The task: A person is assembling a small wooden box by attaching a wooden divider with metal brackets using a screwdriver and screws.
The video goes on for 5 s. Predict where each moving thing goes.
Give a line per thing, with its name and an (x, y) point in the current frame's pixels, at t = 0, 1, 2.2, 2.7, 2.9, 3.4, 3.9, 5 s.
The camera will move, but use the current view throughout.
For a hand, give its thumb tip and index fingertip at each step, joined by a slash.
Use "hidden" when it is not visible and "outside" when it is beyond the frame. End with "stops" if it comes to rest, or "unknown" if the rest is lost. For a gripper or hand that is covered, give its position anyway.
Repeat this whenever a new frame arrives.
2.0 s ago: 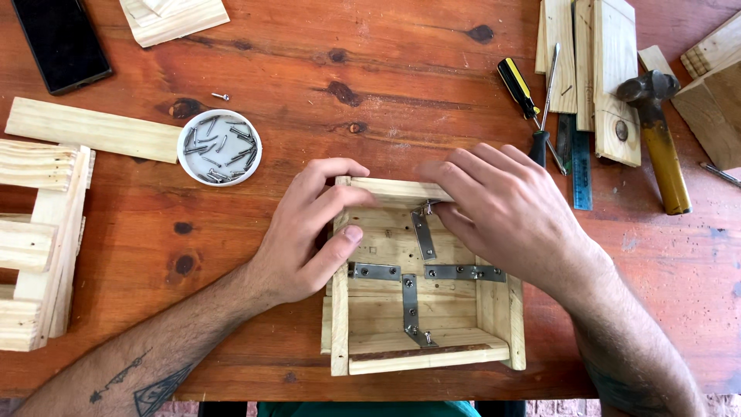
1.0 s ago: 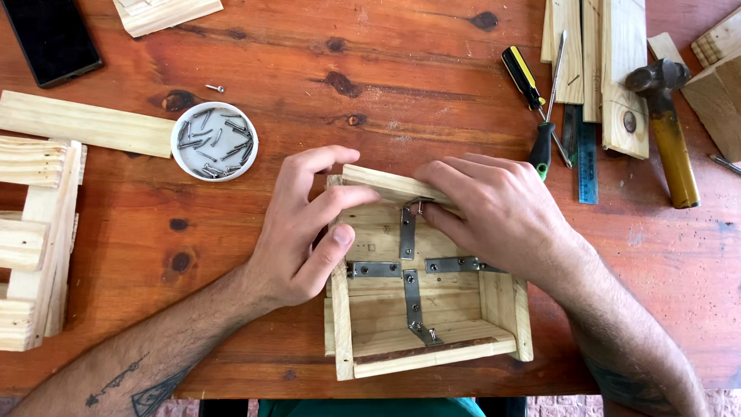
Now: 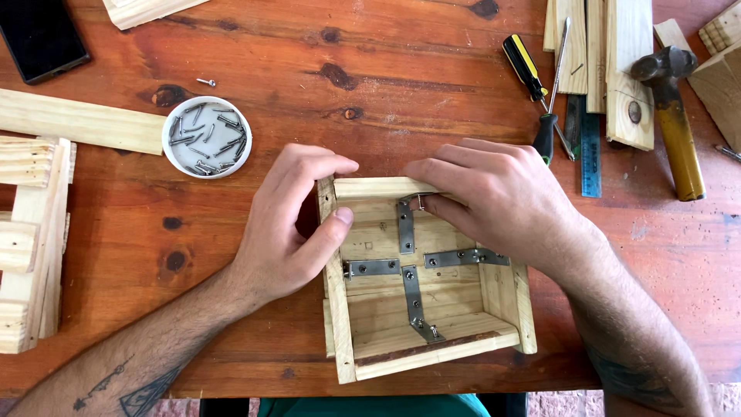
left hand: (345, 210)/(353, 171) (420, 312)/(404, 250) (421, 307)/(393, 274) (415, 306)/(397, 267) (404, 309)/(400, 265) (406, 314)/(402, 260) (407, 311)/(397, 264) (408, 313)/(411, 257)
right hand: (420, 194)/(411, 172) (437, 194)/(409, 167) (437, 186)/(425, 172) (438, 184)/(424, 170) (437, 183)/(425, 171) (435, 183)/(425, 171) (437, 185)/(421, 170) (440, 191)/(429, 175)

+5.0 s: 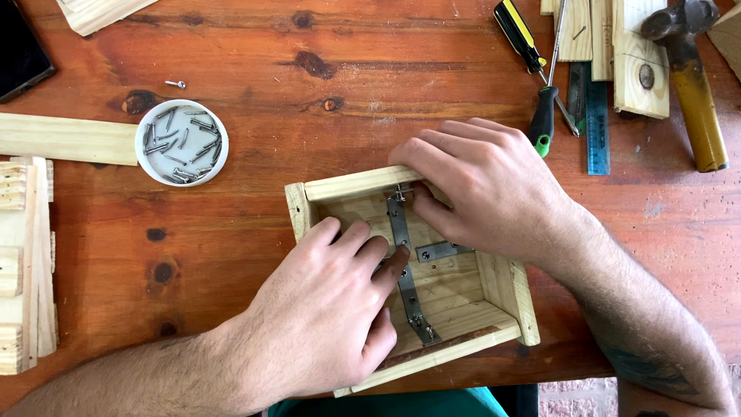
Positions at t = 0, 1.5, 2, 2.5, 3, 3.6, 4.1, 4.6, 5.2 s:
left hand: (394, 313)/(397, 252) (310, 194)/(311, 194) (308, 189)/(313, 191) (305, 184)/(314, 186) (373, 315)/(363, 277) (401, 304)/(368, 268) (392, 300)/(362, 277) (390, 305)/(368, 275) (389, 302)/(384, 245)

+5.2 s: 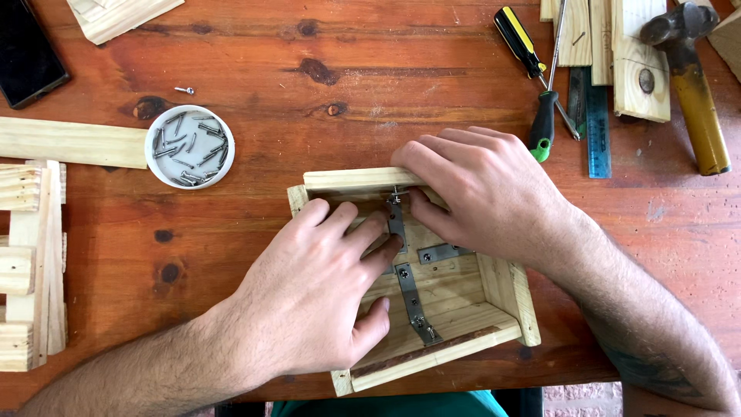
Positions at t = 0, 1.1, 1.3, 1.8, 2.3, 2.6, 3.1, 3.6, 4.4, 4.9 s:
right hand: (416, 187)/(414, 174) (427, 178)/(427, 160) (429, 178)/(429, 161) (432, 177)/(423, 161) (437, 187)/(414, 170) (420, 191)/(399, 165) (400, 194)/(394, 169) (397, 195)/(393, 171) (398, 193)/(385, 171) (399, 192)/(380, 171)

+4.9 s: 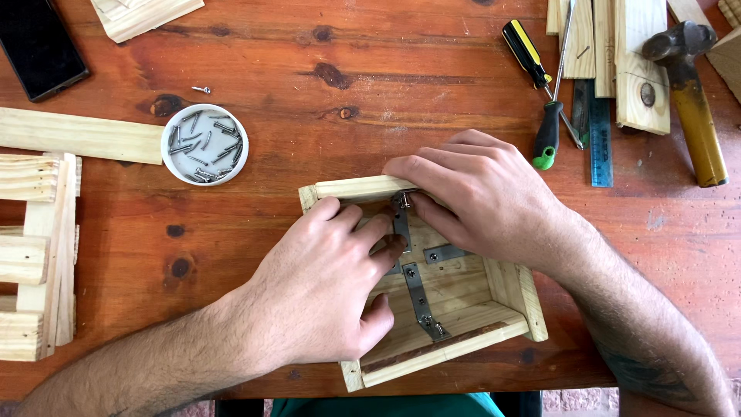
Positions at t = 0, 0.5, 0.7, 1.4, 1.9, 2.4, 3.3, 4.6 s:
wooden divider panel with bracket: (391, 185) (391, 186) (391, 187) (392, 187) (392, 187) (391, 187) (394, 185) (327, 193)
left hand: (392, 306)/(390, 251) (390, 304)/(380, 262) (383, 298)/(378, 266) (382, 300)/(390, 257) (388, 303)/(386, 256) (388, 303)/(384, 261) (389, 304)/(383, 261) (384, 298)/(362, 278)
right hand: (410, 193)/(393, 173) (408, 195)/(393, 174) (408, 193)/(391, 175) (408, 192)/(394, 176) (409, 191)/(395, 175) (406, 192)/(396, 174) (412, 199)/(391, 164) (211, 136)/(216, 157)

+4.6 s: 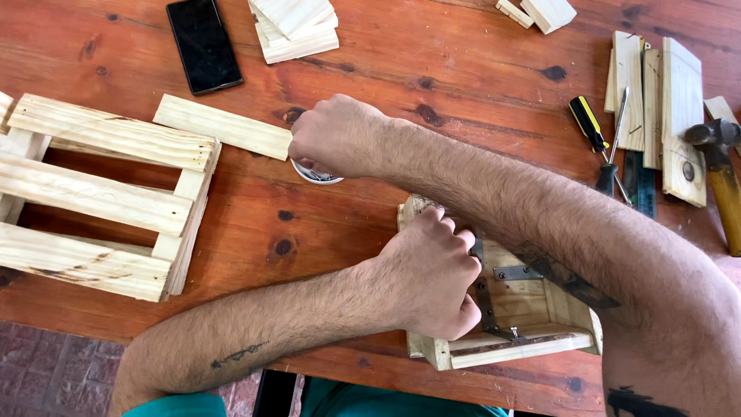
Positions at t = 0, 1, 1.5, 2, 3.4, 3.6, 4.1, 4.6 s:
wooden divider panel with bracket: (424, 204) (456, 203) (472, 202) (487, 203) stops
small metal screw: hidden (421, 199) (464, 214) hidden hidden hidden hidden hidden
right hand: (324, 146)/(323, 163) (429, 212)/(428, 173) (477, 228)/(479, 215) (493, 245)/(488, 241) (500, 237)/(497, 249) (500, 235)/(499, 246) (524, 225)/(498, 220) (626, 153)/(628, 154)

